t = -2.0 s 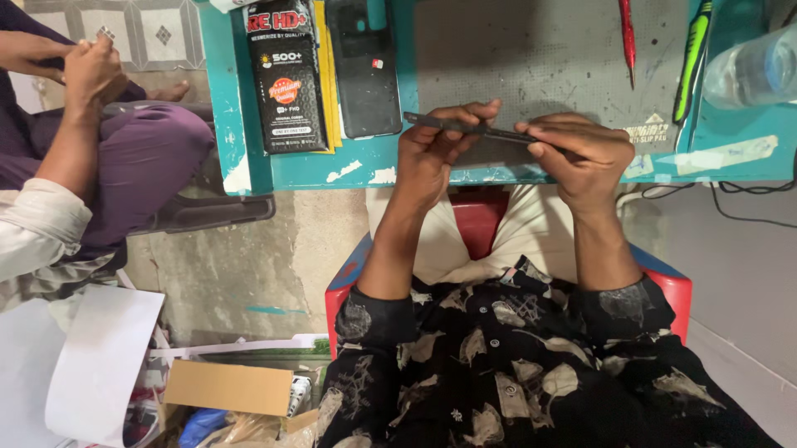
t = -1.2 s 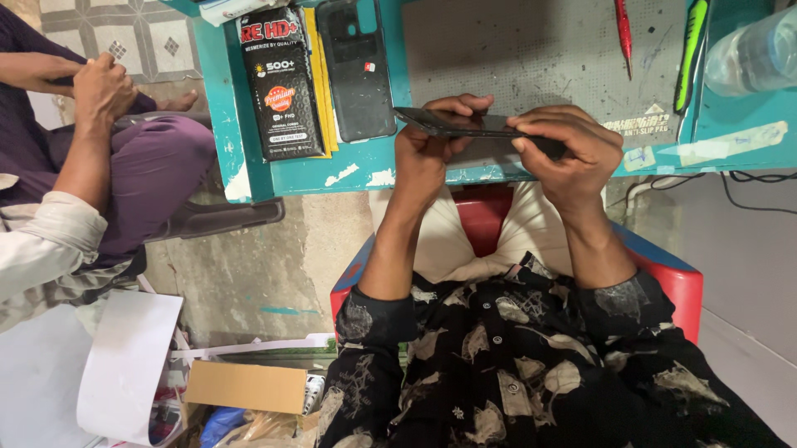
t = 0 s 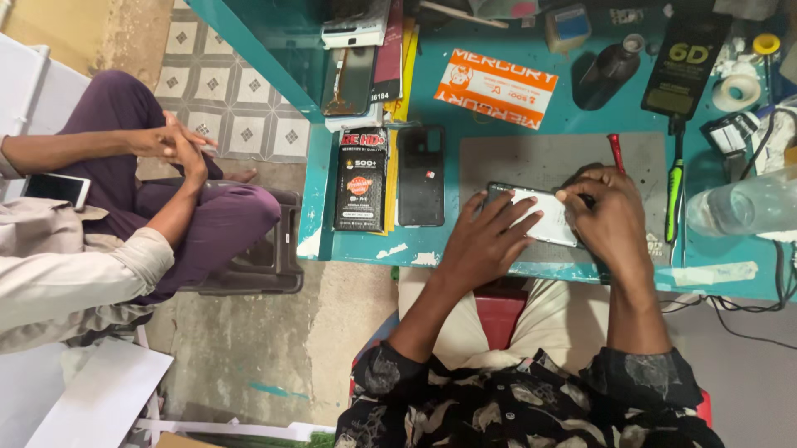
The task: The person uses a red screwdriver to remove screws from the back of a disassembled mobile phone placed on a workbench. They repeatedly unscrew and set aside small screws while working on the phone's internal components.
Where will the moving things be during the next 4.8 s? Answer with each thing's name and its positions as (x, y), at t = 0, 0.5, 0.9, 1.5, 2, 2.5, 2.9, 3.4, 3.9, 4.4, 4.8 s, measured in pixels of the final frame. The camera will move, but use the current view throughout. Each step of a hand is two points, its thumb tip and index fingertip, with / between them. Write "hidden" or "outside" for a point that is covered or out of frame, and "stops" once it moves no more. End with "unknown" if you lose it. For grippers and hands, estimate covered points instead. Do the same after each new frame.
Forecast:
red screwdriver: (618, 159) (618, 159) (618, 159) (618, 159) (618, 159) (625, 138) (627, 141) (617, 162) (647, 166) (680, 191) (679, 188)
left hand: (528, 244)/(537, 218) (533, 242)/(539, 216) (532, 233)/(537, 208) (537, 228)/(534, 182) (535, 235)/(526, 191) (535, 233)/(525, 188) (533, 233)/(525, 186) (536, 233)/(527, 189) (458, 189)/(458, 175) (412, 184)/(414, 175) (418, 177)/(425, 169)
right hand: (562, 198)/(569, 193) (558, 195)/(566, 187) (580, 182)/(581, 175) (616, 206)/(600, 192) (618, 197)/(600, 174) (605, 181)/(611, 159) (620, 189)/(626, 161) (629, 191)/(628, 168) (646, 188)/(661, 161) (668, 201)/(684, 182) (661, 196)/(677, 185)

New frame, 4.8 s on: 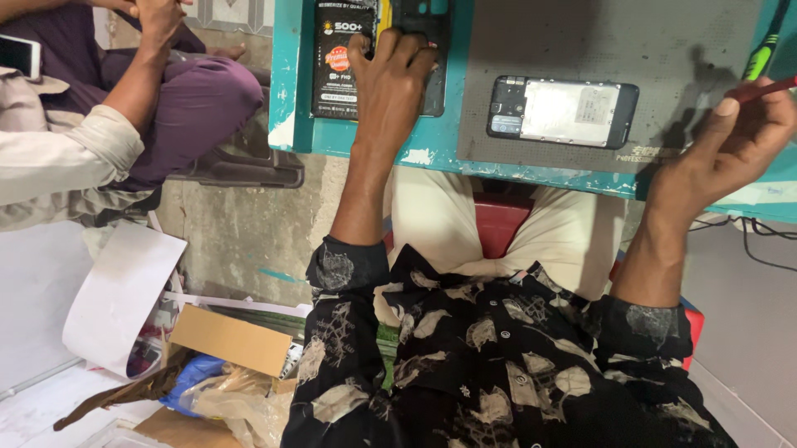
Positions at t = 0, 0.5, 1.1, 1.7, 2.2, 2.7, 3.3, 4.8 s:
red screwdriver: (762, 90) (771, 101) (625, 141) (599, 156) (596, 158) (600, 144) (556, 118) (532, 109)
left hand: (424, 66)/(433, 54) (455, 75)/(454, 75) (511, 154)/(527, 156) (515, 152)/(530, 156) (518, 153)/(532, 157) (529, 151)/(534, 143) (490, 126)/(524, 122) (460, 136)/(484, 118)
right hand: (729, 103)/(755, 88) (724, 102)/(759, 98) (583, 146)/(704, 136) (562, 158)/(658, 148) (560, 160)/(648, 156) (571, 146)/(660, 130) (548, 122)/(587, 100) (536, 115)/(548, 92)

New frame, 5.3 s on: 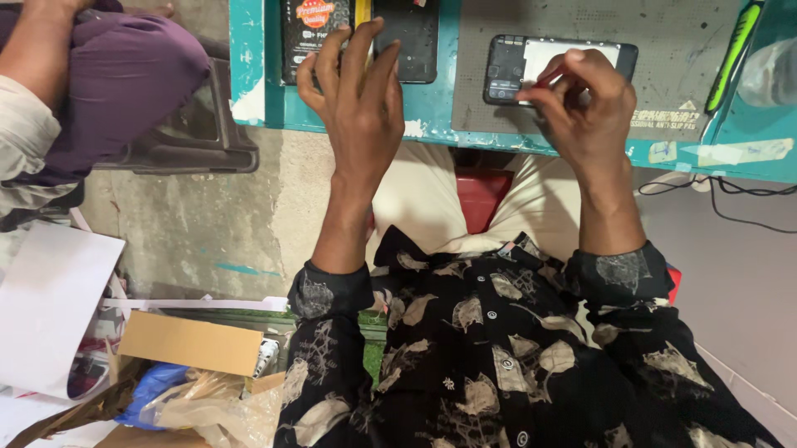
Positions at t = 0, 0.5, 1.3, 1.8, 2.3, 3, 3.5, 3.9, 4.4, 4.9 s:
red screwdriver: (548, 78) (551, 76) (556, 77) (557, 75) (554, 77) (540, 78) (543, 75) (550, 76) (549, 71) (582, 68)
left hand: (397, 56)/(398, 36) (388, 45)/(400, 24) (429, 37)/(435, 31) (426, 46)/(430, 43) (429, 44)/(422, 41) (431, 86)/(441, 76) (466, 122)/(468, 110) (470, 133)/(471, 123) (476, 140)/(477, 127) (490, 137)/(489, 121)
right hand: (528, 88)/(571, 54) (546, 83)/(579, 54) (553, 81)/(589, 48) (542, 88)/(590, 47) (558, 82)/(584, 52) (541, 82)/(565, 53) (536, 86)/(568, 53) (552, 75)/(575, 54) (550, 70)/(574, 44) (573, 75)/(636, 40)

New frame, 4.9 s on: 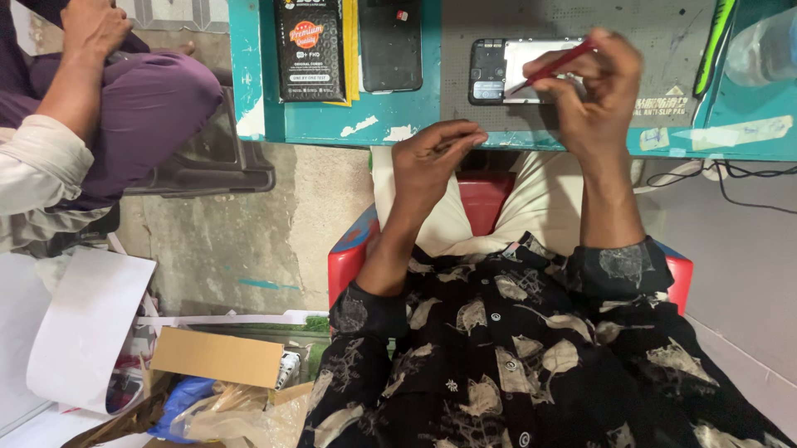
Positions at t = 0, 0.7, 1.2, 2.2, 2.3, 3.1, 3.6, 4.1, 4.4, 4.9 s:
red screwdriver: (552, 67) (574, 138) (574, 141) (543, 128) (546, 105) (535, 13) (523, 17) (526, 1) (525, 7) (540, 3)
left hand: (475, 140)/(473, 125) (495, 153)/(486, 137) (497, 152)/(489, 136) (497, 145)/(496, 128) (498, 124)/(497, 110) (461, 57)/(487, 28) (461, 56)/(485, 24) (445, 53)/(475, 28) (441, 52)/(470, 28) (397, 64)/(400, 62)
right hand: (547, 74)/(595, 36) (552, 138)/(632, 124) (561, 135)/(632, 127) (535, 131)/(583, 113) (540, 108)/(590, 86) (534, 22)/outside (526, 26)/outside (529, 11)/outside (532, 25)/outside (517, 27)/outside

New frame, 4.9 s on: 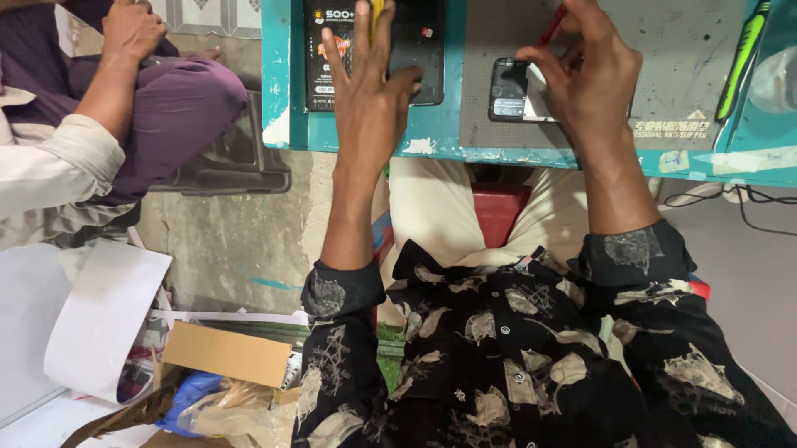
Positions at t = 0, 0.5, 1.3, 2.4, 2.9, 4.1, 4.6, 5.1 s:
red screwdriver: (550, 30) (539, 39) (533, 35) (529, 30) (537, 34) (522, 37) (521, 42) (535, 49)
left hand: (410, 81)/(413, 80) (419, 66)/(423, 73) (421, 66)/(419, 70) (483, 180)/(485, 176) (498, 211)/(506, 210) (461, 194)/(476, 194) (463, 205)/(469, 197) (476, 191)/(480, 183)
right hand: (528, 51)/outside (541, 51)/(562, 14) (542, 48)/(554, 7) (528, 45)/(548, 2) (521, 51)/outside (525, 52)/(538, 6) (525, 43)/(542, 14) (530, 52)/(555, 24)

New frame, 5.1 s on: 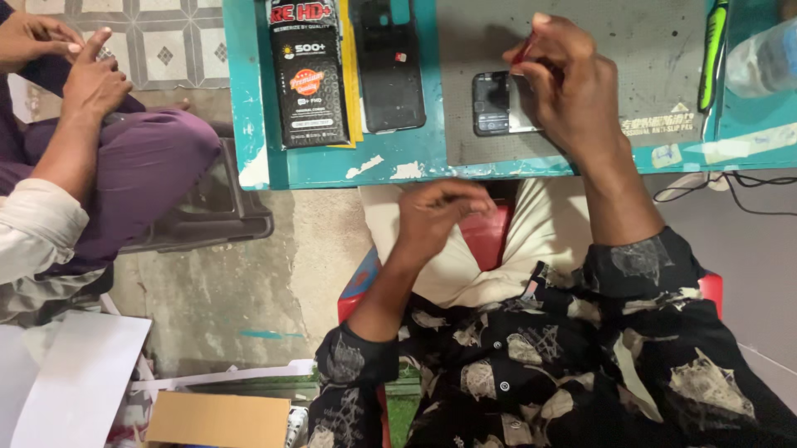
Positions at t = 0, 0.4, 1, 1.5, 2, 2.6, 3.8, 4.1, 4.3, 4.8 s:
red screwdriver: (524, 50) (612, 13) (646, 93) (618, 111) (626, 105) (599, 121) outside outside outside outside
left hand: (477, 201)/(481, 193) (489, 90)/(487, 76) (532, 86)/(533, 74) (529, 91)/(532, 77) (525, 95)/(530, 77) (523, 97)/(528, 80) (568, 35)/(570, 0) outside outside outside
right hand: (518, 54)/(544, 22) (579, 41)/outside (599, 98)/(727, 85) (614, 113)/(638, 79) (591, 109)/(685, 86) (658, 121)/(593, 102) outside outside outside outside

